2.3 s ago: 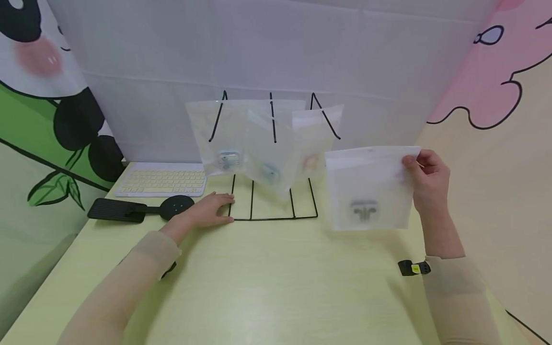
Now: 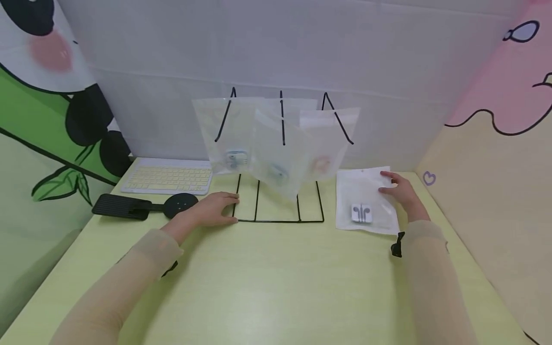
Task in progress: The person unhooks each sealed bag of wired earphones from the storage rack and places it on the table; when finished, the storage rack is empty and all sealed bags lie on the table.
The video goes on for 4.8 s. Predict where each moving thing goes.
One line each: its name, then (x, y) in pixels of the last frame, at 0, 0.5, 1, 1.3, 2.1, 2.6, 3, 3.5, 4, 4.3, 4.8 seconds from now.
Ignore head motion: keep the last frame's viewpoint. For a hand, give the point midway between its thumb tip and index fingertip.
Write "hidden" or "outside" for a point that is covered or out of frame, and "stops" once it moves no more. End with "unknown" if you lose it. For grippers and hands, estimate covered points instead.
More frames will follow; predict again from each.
sealed bag with pink earphones: (326, 145) (326, 145) (326, 145) (326, 145) (326, 145) (326, 145) (330, 145) (331, 146) (335, 152) (338, 159) (353, 166)
right hand: (372, 180) (364, 183) (356, 197) (355, 200) (356, 154) (349, 121) (349, 129) (339, 146) (351, 145) (357, 148) (368, 152)

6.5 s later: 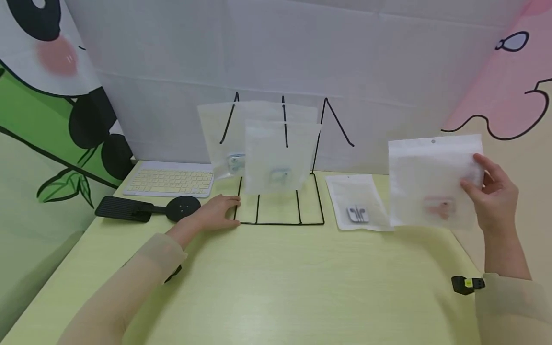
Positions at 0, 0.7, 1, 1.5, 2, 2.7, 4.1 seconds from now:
sealed bag with pink earphones: (434, 182) (430, 197) (425, 194) (420, 198) (410, 205) stops
right hand: (457, 170) (444, 179) (438, 178) (424, 183) (414, 191) (404, 205) (382, 173)

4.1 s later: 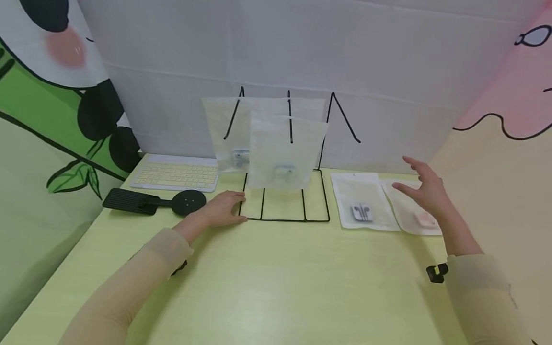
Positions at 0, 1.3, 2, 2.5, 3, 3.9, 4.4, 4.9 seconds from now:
sealed bag with blue earphones: (285, 154) (285, 154) (281, 154) (286, 160) (289, 174) (305, 194) (342, 204) (381, 220)
right hand: (390, 171) (316, 150) (307, 145) (309, 149) (316, 154) (337, 168) (377, 175) (417, 193)

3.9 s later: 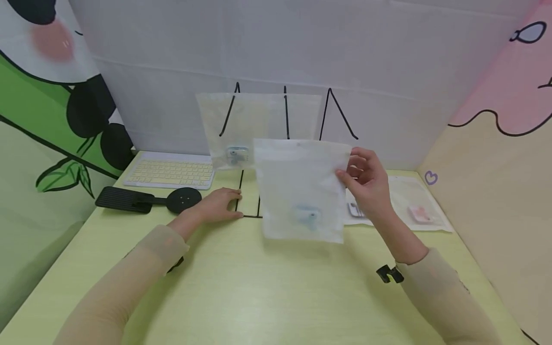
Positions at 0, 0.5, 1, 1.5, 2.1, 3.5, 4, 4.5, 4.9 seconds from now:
sealed bag with blue earphones: (302, 191) (338, 201) (377, 216) (412, 234) (438, 257) (447, 281) (445, 280) (444, 279) (464, 284)
right hand: (333, 165) (374, 172) (413, 189) (443, 204) (463, 224) (449, 251) (438, 254) (440, 255) (428, 235)

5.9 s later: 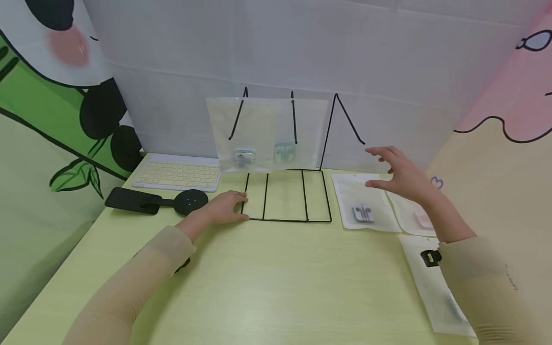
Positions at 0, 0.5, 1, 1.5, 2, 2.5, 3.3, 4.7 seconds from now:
sealed bag with green earphones: (292, 135) (292, 135) (292, 135) (291, 136) (293, 148) (292, 161) (296, 184) (351, 216)
right hand: (358, 168) (326, 140) (314, 121) (311, 119) (316, 125) (319, 139) (323, 158) (376, 186)

